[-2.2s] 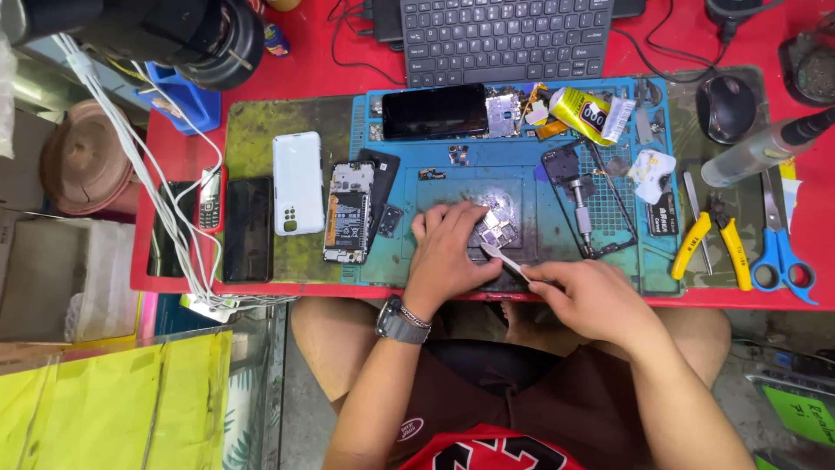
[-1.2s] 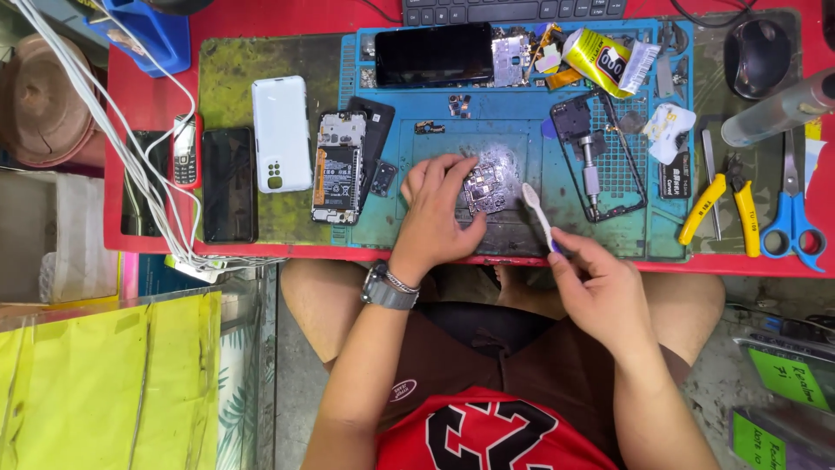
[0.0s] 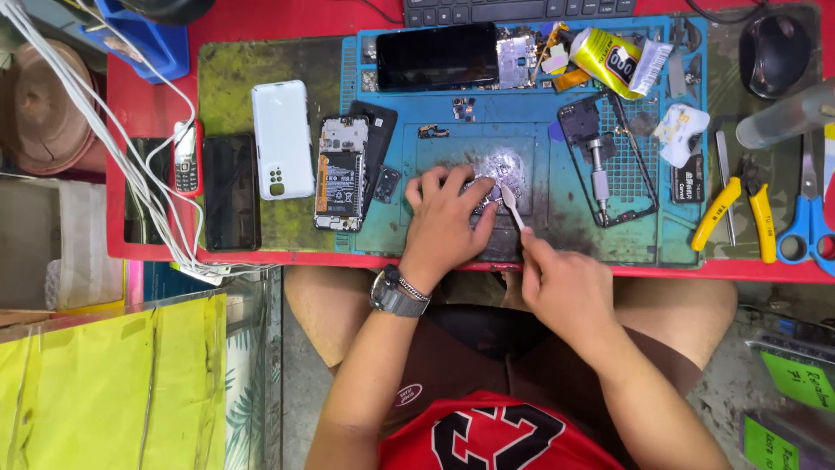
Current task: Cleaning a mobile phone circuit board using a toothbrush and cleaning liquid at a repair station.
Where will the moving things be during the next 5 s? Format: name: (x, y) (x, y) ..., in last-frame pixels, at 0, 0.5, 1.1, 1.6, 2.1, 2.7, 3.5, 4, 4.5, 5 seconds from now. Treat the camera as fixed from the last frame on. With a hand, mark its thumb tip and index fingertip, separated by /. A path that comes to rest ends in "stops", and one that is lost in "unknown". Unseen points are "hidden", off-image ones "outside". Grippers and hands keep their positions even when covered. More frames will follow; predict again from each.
white and purple toothbrush: (523, 228) (523, 213) (533, 207) (528, 203) (528, 222) (524, 209) (533, 222) (531, 198) (524, 191) (520, 216)
right hand: (529, 256)/(523, 241) (525, 244)/(518, 223) (527, 234)/(522, 217) (523, 229)/(518, 213) (530, 258)/(525, 234) (526, 239)/(524, 222) (537, 252)/(534, 237) (528, 226)/(526, 210) (521, 221)/(516, 201) (515, 251)/(514, 226)

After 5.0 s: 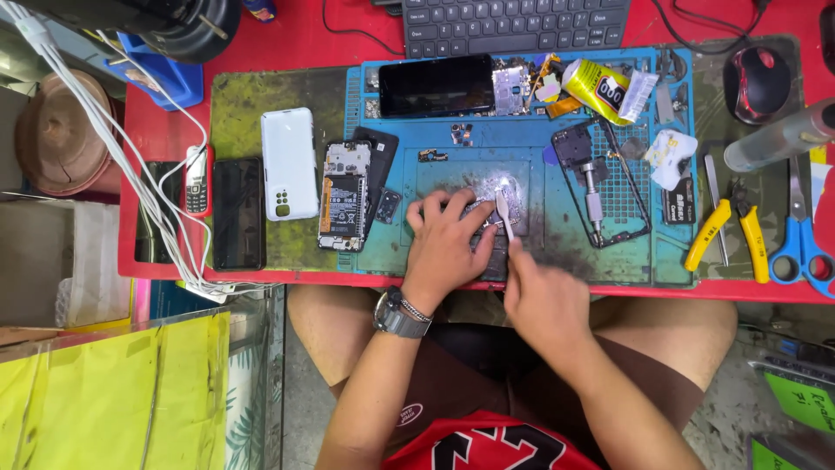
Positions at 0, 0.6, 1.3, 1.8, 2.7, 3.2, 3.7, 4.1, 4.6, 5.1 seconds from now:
white and purple toothbrush: (513, 239) (516, 241) (524, 253) (533, 230) (580, 294) stops
phone circuit board: (489, 219) (491, 221) (492, 219) (490, 219) (490, 234) (529, 266) (541, 271) (537, 266) (539, 263) (536, 254)
clear spray bottle with black top: (781, 138) (781, 138) (781, 138) (781, 138) (781, 138) (638, 302) (576, 271) (566, 269) stops
left hand: (492, 229)/(492, 208) (492, 230)/(492, 207) (493, 229)/(491, 207) (494, 229)/(490, 206) (476, 241)/(472, 219) (511, 259)/(514, 240) (520, 266)/(525, 250) (518, 261)/(526, 245) (522, 262)/(533, 249) (510, 252)/(518, 232)
right hand: (513, 270)/(511, 246) (510, 270)/(513, 245) (522, 287)/(522, 258) (528, 253)/(528, 231) (818, 121)/outside (669, 314)/(681, 210) (550, 290)/(583, 240) (542, 289)/(568, 236) stops

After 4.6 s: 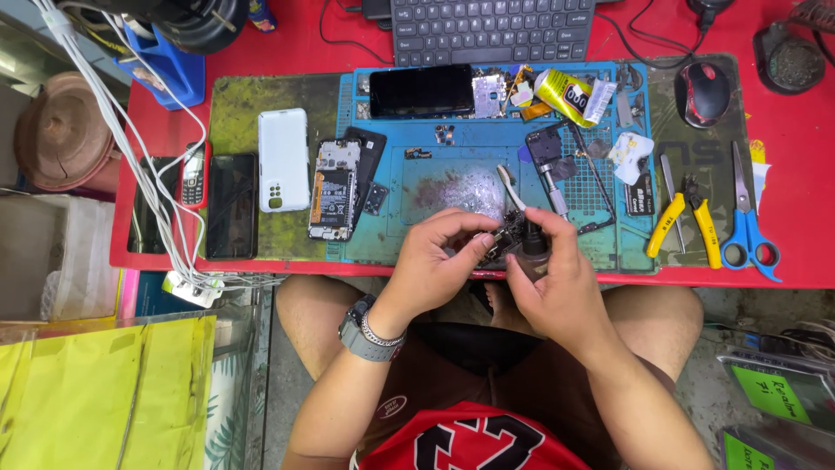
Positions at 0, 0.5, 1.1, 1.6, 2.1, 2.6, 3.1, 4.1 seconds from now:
phone circuit board: (505, 236) (503, 231) (514, 223) (500, 209) (479, 219) (472, 230) (481, 236) (491, 224)
clear spray bottle with black top: (534, 251) (538, 254) (515, 264) (515, 262) (529, 249) (518, 259) (512, 253) (507, 263)
left hand: (490, 236)/(499, 224) (481, 229)/(487, 211) (502, 241)/(502, 215) (490, 225)/(483, 201) (473, 223)/(466, 211) (459, 228)/(470, 215) (462, 231)/(468, 207) (471, 228)/(481, 202)
right hand: (508, 267)/(529, 216) (510, 269)/(534, 216) (497, 276)/(509, 228) (498, 279)/(511, 231) (501, 265)/(526, 209) (495, 276)/(511, 220) (496, 268)/(506, 217) (491, 277)/(501, 229)

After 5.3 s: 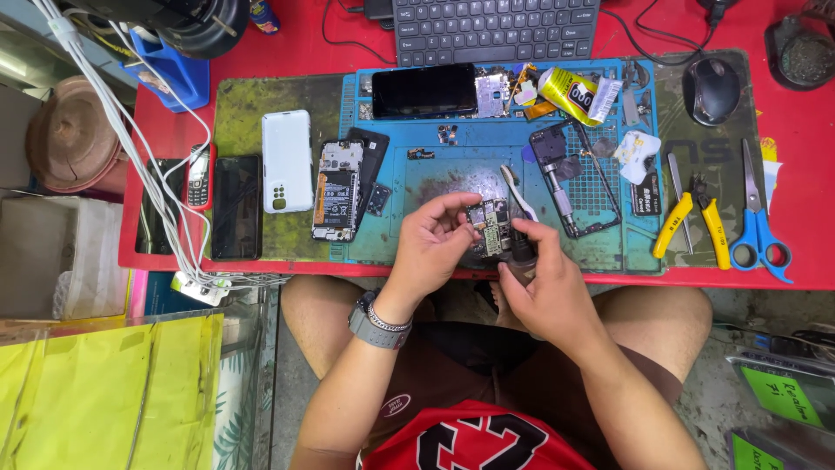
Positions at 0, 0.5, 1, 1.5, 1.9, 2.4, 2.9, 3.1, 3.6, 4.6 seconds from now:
white and purple toothbrush: (531, 214) (531, 214) (531, 214) (531, 214) (531, 214) (531, 214) (531, 214) (539, 217) (543, 223) (484, 216)
phone circuit board: (489, 228) (494, 209) (493, 207) (492, 224) (466, 214) (454, 203) (463, 216) (463, 216) (459, 198) (470, 203)
clear spray bottle with black top: (522, 257) (521, 256) (509, 262) (520, 255) (626, 211) (763, 131) (739, 135) stops
left hand: (470, 228)/(474, 196) (478, 221)/(470, 190) (476, 220)/(466, 191) (470, 225)/(471, 196) (444, 219)/(443, 193) (439, 212)/(448, 192) (455, 228)/(462, 231) (451, 228)/(459, 229) (440, 202)/(434, 179) (471, 228)/(451, 193)
right hand: (504, 273)/(519, 226) (500, 263)/(520, 214) (490, 277)/(503, 232) (501, 269)/(517, 218) (613, 211)/(647, 164) (761, 124)/(824, 86) (579, 236)/(582, 226) (539, 245)/(545, 232) (560, 252)/(557, 237) (504, 256)/(497, 242)

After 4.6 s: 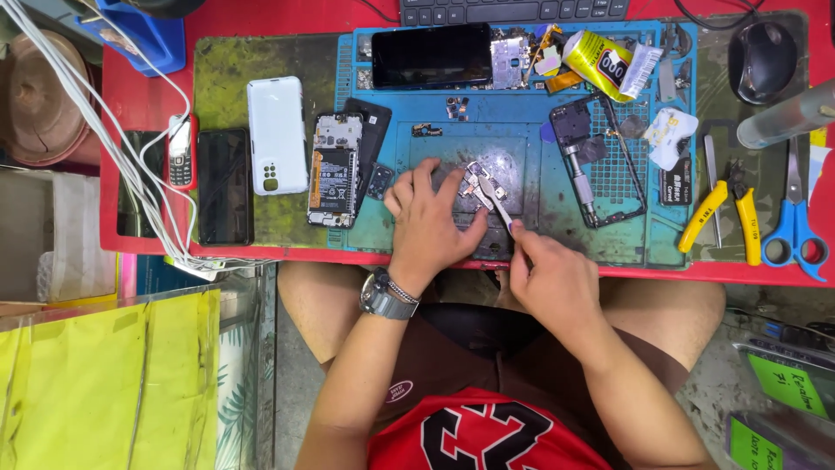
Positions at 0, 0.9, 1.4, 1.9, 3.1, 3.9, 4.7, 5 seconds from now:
white and purple toothbrush: (510, 223) (505, 219) (504, 216) (515, 199) (490, 195) (495, 189) (499, 206) (499, 206)
right hand: (517, 246)/(510, 230) (515, 257)/(507, 230) (513, 248)/(507, 227) (521, 234)/(515, 210) (502, 225)/(494, 204) (505, 221)/(497, 199) (514, 239)/(507, 228) (505, 231)/(505, 231)

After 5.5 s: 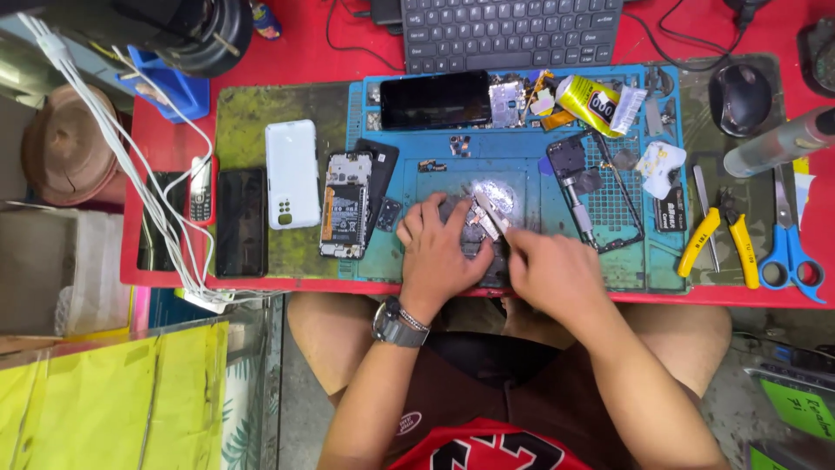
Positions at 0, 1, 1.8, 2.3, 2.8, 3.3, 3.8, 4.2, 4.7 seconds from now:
white and purple toothbrush: (505, 234) (520, 250) (523, 255) (526, 260) (529, 259) (521, 249) (515, 252) (515, 237) (509, 247)
right hand: (511, 255)/(510, 253) (528, 270)/(522, 262) (532, 278)/(528, 273) (532, 283)/(528, 280) (538, 281)/(534, 278) (526, 270)/(525, 268) (516, 273)/(517, 266) (521, 260)/(518, 250) (515, 271)/(512, 255)

